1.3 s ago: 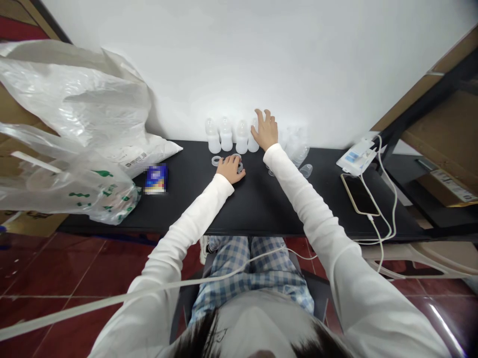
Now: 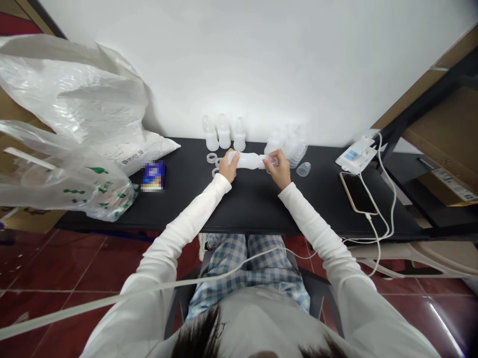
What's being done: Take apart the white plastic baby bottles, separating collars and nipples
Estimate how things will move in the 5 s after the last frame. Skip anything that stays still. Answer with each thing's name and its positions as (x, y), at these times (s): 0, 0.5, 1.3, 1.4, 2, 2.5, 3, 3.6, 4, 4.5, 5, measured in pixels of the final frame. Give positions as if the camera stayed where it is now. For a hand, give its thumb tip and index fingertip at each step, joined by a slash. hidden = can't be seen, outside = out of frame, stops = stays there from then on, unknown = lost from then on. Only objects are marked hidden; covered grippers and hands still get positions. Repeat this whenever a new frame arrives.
white plastic baby bottle: (243, 160) (243, 160) (242, 160) (242, 160) (242, 162) (242, 161) (245, 163) (239, 156) (254, 150) (263, 140) (265, 143)
clear dome bottle cap: (271, 161) (308, 155) (304, 168) stops
translucent screw collar ring: (258, 161) (259, 161) (259, 162) (260, 163) (257, 166) (257, 165) (261, 166) (285, 156) (298, 151) (303, 151) (282, 157)
clear silicone nipple: (264, 161) (265, 162) (267, 164) (267, 165) (264, 167) (265, 167) (276, 163) (290, 159) (302, 152) (294, 154) (286, 156)
right hand: (262, 157)/(267, 159) (295, 154)/(300, 148) (272, 167)/(272, 162) (262, 169)/(263, 166) (255, 166)/(257, 158) (253, 167)/(254, 164) (254, 171)/(257, 158) (277, 156)/(281, 154) (293, 150)/(300, 141) (304, 152)/(307, 137) (274, 159)/(282, 146)

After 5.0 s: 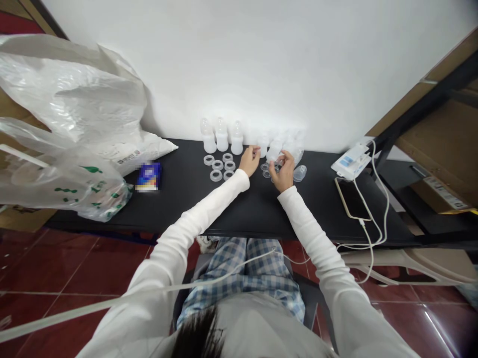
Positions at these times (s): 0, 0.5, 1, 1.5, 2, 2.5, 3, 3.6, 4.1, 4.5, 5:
white plastic baby bottle: (237, 143) (237, 143) (237, 143) (237, 143) (237, 143) (240, 144) (257, 162) (250, 171) (230, 165) (223, 148) (232, 152)
clear dome bottle cap: (237, 127) (237, 127) (237, 127) (237, 127) (237, 127) (241, 128) (273, 153) (270, 165) (257, 168) (282, 160) (314, 155)
translucent screw collar ring: (279, 161) (253, 170) (247, 174) (252, 177) (247, 177) (242, 174) hidden hidden (231, 177) stops
translucent screw collar ring: (237, 133) (237, 133) (237, 133) (237, 133) (237, 133) (240, 134) (268, 156) (264, 167) (246, 166) (229, 135) (236, 139)
clear silicone nipple: (282, 160) (258, 171) (252, 175) (290, 184) (276, 179) stops
clear silicone nipple: hidden hidden hidden hidden hidden hidden hidden hidden (253, 167) (233, 129) (238, 131)
left hand: (259, 152)/(261, 149) (255, 162)/(257, 159) (248, 159)/(250, 170) (261, 183)/(257, 175) (251, 179)/(245, 177) (249, 170)/(239, 156) (239, 171)/(233, 162) (255, 173)/(248, 165) (227, 144)/(230, 158) (219, 140)/(224, 144) (236, 154)/(230, 150)
right hand: (271, 162)/(279, 150) (254, 170)/(253, 165) (253, 176)/(251, 175) (287, 185)/(287, 181) (255, 147)/(252, 139) (237, 134)/(238, 125) (266, 148)/(271, 147) (274, 150)/(276, 164) (258, 170)/(257, 167) (273, 160)/(276, 150) (305, 155)/(316, 149)

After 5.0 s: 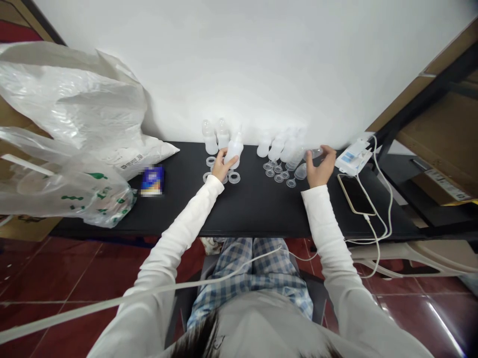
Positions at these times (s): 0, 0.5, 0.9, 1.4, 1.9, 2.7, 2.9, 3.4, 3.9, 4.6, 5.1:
white plastic baby bottle: (234, 153) (235, 156) (247, 166) (247, 170) (249, 167) (238, 149) (243, 146) (259, 139) hidden hidden hidden
clear dome bottle cap: (316, 153) (307, 165) stops
translucent screw collar ring: (238, 140) (244, 147) (261, 168) (263, 169) (264, 166) (286, 159) (288, 157) (286, 160) (279, 158) (259, 164) (254, 170)
clear silicone nipple: (240, 131) (250, 142) hidden hidden hidden (291, 161) (293, 160) (290, 162) (283, 162) (263, 165) (258, 171)
left hand: (238, 155)/(232, 151) (240, 162)/(234, 150) (242, 169)/(250, 161) (248, 176)/(250, 161) (246, 173)/(250, 161) (236, 149)/(233, 147) (247, 149)/(240, 148) (262, 154)/(257, 146) (243, 167)/(237, 155) (258, 169)/(256, 158) (252, 162)/(252, 169)
right hand: (307, 153)/(318, 147) (302, 160)/(310, 158) (258, 171)/(260, 161) (262, 172)/(258, 166) (261, 171)/(262, 159) (280, 158)/(287, 150) (282, 157)/(289, 151) (281, 158)/(286, 154) (273, 161)/(280, 153) (265, 160)/(266, 164) (256, 166)/(261, 171)

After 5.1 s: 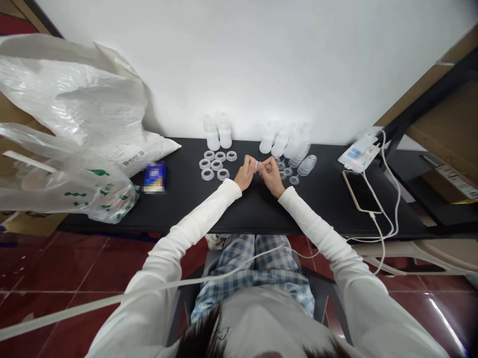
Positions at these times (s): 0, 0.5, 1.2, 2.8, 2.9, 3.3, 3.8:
white plastic baby bottle: (226, 137) (226, 137) (226, 137) (254, 158) (253, 159) (245, 159) (247, 161)
clear dome bottle cap: (224, 120) (224, 120) (224, 120) hidden (274, 161) (266, 164) (270, 168)
translucent screw collar ring: (256, 166) (249, 167) (239, 169) hidden hidden hidden hidden
translucent screw collar ring: (225, 127) (225, 127) (225, 127) (269, 160) (268, 161) (260, 162) (263, 166)
clear silicone nipple: (261, 167) (286, 168) (303, 181) stops
left hand: (254, 158)/(254, 165) (249, 156)/(250, 166) (241, 172)/(242, 165) (249, 151)/(248, 150) (248, 147)/(248, 151) (234, 143)/(239, 153) (234, 148)/(241, 152)
right hand: (258, 163)/(263, 167) (284, 171)/(281, 168) (303, 173)/(300, 170) unknown

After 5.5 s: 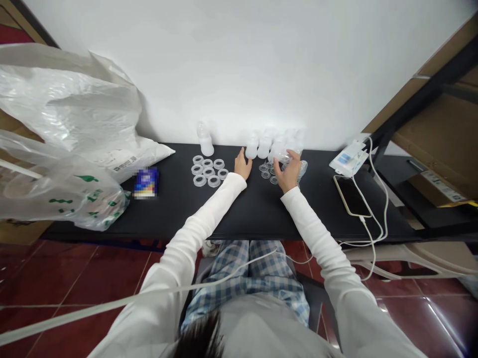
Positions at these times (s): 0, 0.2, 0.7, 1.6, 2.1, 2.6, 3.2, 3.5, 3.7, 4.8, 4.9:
clear dome bottle cap: (286, 160) (273, 164) (262, 168) (256, 165) (253, 168) (261, 165) (311, 156) (305, 164) stops
translucent screw collar ring: (282, 158) (267, 162) (253, 168) (250, 164) (247, 167) (254, 165) (248, 168) (248, 167) (248, 166) (245, 171) (241, 167)
left hand: (252, 156)/(247, 148) (252, 163)/(252, 154) (248, 165)/(250, 163) (248, 159)/(247, 167) (245, 159)/(246, 165) (253, 161)/(254, 167) (245, 158)/(243, 169) (244, 158)/(245, 167) (246, 159)/(247, 166) (246, 160)/(244, 171) (247, 160)/(242, 168)
right hand: (274, 159)/(284, 150) (263, 165)/(270, 156) (257, 161)/(259, 166) (246, 162)/(253, 168) (255, 171)/(244, 169) (254, 162)/(259, 162) (303, 153)/(316, 140) (300, 163)/(308, 155) (300, 161)/(310, 152) (253, 176)/(246, 173) (256, 175)/(249, 170)

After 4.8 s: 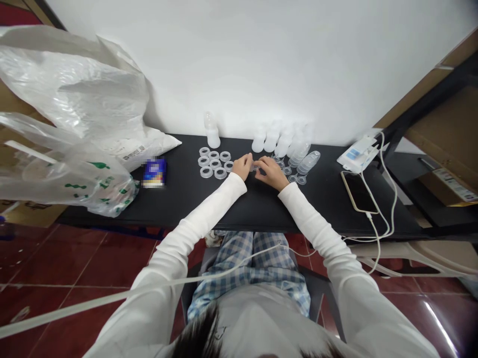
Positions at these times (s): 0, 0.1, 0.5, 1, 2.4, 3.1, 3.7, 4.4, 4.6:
white plastic baby bottle: (213, 136) (213, 136) (213, 136) (213, 136) (261, 160) (245, 151) (246, 150) (256, 147) hidden
clear silicone nipple: (255, 166) (260, 164) (265, 168) (271, 171) (272, 175) stops
capped collar and nipple assembly: (210, 121) (210, 121) (210, 121) (210, 121) (280, 157) (263, 154) (270, 153) (300, 147) (300, 145)
left hand: (253, 153)/(250, 164) (253, 153)/(248, 161) (250, 161)/(248, 160) (237, 163)/(232, 154) (260, 168)/(258, 156) (231, 134)/(238, 146) (227, 136)/(234, 144) (258, 159)/(252, 148) unknown
right hand: (259, 169)/(252, 166) (262, 168)/(255, 163) (270, 172)/(264, 169) (270, 170)/(270, 170) (284, 141)/(274, 154) (258, 160)/(256, 156) (268, 155)/(267, 150) (291, 145)/(303, 134) (297, 146)/(303, 135)

